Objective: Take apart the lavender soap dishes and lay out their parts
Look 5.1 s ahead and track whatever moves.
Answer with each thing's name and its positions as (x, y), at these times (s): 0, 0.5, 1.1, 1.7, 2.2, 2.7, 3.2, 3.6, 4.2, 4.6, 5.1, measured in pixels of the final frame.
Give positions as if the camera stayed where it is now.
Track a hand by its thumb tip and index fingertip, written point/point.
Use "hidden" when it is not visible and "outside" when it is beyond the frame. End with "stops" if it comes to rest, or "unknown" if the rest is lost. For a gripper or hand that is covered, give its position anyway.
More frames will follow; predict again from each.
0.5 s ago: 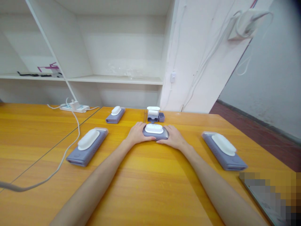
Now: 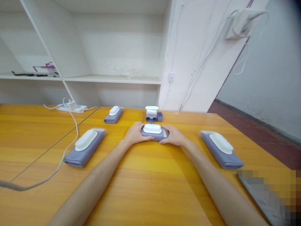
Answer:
right hand: (160, 143)/(160, 128) (160, 139)/(164, 125) (162, 137)/(167, 124) (164, 134)/(166, 121) (166, 134)/(165, 124) (161, 137)/(159, 125) (158, 139)/(159, 125) stops

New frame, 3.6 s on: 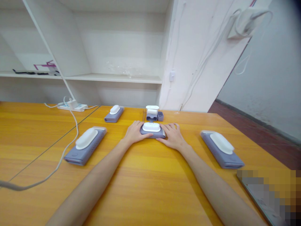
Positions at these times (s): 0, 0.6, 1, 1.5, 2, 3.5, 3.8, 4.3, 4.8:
small white roller in lavender holder: hidden hidden hidden (164, 133) (165, 132) (177, 126) (175, 128) (172, 131) (170, 131)
right hand: (158, 139)/(159, 125) (157, 141)/(159, 126) (157, 140)/(159, 126) (157, 140)/(159, 126) (157, 139)/(163, 128) (175, 125)/(174, 122) (172, 126)/(172, 126) stops

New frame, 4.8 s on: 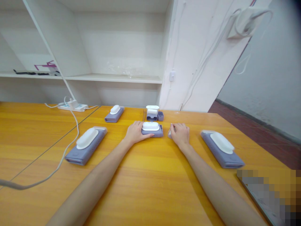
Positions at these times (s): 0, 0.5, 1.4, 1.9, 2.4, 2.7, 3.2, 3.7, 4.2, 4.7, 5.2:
left hand: (153, 135)/(146, 126) (153, 135)/(146, 126) (153, 136)/(147, 126) (153, 137)/(148, 123) (157, 136)/(152, 125) (157, 135)/(151, 127) (158, 134)/(147, 120) (157, 133)/(150, 123) stops
right hand: (172, 125)/(172, 128) (169, 126)/(168, 129) (157, 139)/(159, 124) (157, 141)/(159, 124) (156, 139)/(157, 124) (156, 140)/(157, 124) (157, 138)/(157, 124) (157, 137)/(156, 124) (156, 138)/(155, 125) stops

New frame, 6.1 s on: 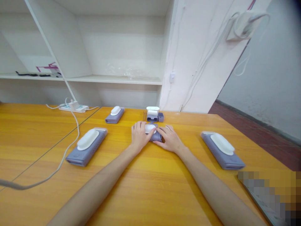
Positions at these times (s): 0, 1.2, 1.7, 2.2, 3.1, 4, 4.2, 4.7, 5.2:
lavender soap dish body: (152, 136) (151, 135) (151, 134) (151, 134) (151, 133) (151, 133) (150, 134) (145, 131) (152, 133)
white oval brush: (149, 129) (152, 128) (153, 127) (152, 127) (154, 128) (154, 127) (156, 126) (161, 131) (178, 123)
left hand: (153, 129)/(147, 124) (156, 131)/(154, 123) (156, 130)/(155, 121) (156, 130)/(155, 122) (155, 129)/(153, 120) (156, 128)/(154, 121) (158, 128)/(155, 119) (163, 137)/(162, 126) (154, 134)/(149, 126)
right hand: (155, 142)/(155, 130) (156, 142)/(156, 127) (156, 141)/(156, 129) (155, 141)/(156, 128) (156, 141)/(156, 128) (156, 141)/(156, 127) (156, 141)/(158, 124) (160, 135)/(158, 127) (175, 125)/(180, 120)

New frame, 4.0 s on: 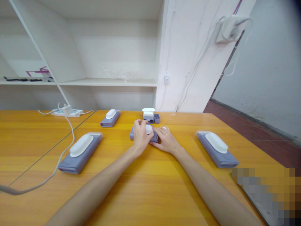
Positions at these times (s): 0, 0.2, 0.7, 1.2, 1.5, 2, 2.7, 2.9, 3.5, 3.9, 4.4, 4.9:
lavender soap dish body: (146, 136) (146, 136) (140, 134) (148, 135) (148, 135) (147, 135) (147, 137) (147, 137) (147, 135) (147, 135) (147, 128) (144, 129)
white oval brush: (148, 129) (149, 128) (155, 133) (172, 124) (171, 127) (171, 129) (171, 131) stops
left hand: (151, 130)/(149, 123) (153, 130)/(150, 122) (158, 139)/(157, 128) (149, 137)/(145, 128) (147, 133)/(143, 129) (145, 132)/(142, 130) (144, 132)/(142, 129) (143, 132)/(142, 129) (140, 129)/(140, 124) (140, 126)/(140, 126) (144, 137)/(145, 129) (146, 134)/(147, 127)
right hand: (152, 143)/(152, 129) (152, 143)/(153, 126) (156, 137)/(154, 129) (171, 126)/(175, 121) (169, 127)/(173, 126) (171, 128)/(174, 126) (149, 147)/(149, 130) (149, 147)/(149, 130) (150, 144)/(151, 128) (151, 145)/(152, 128) (159, 132)/(170, 119) (153, 139)/(153, 127)

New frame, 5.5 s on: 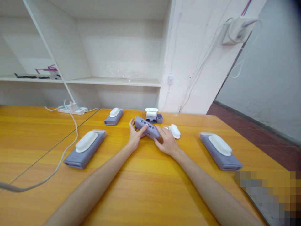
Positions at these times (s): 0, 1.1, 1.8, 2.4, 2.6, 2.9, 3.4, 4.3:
right hand: (156, 138)/(155, 125) (154, 140)/(152, 129) (153, 139)/(153, 130) (154, 139)/(156, 135) (154, 139)/(157, 136) (153, 139)/(156, 137) (155, 139)/(156, 135) (154, 140)/(154, 131)

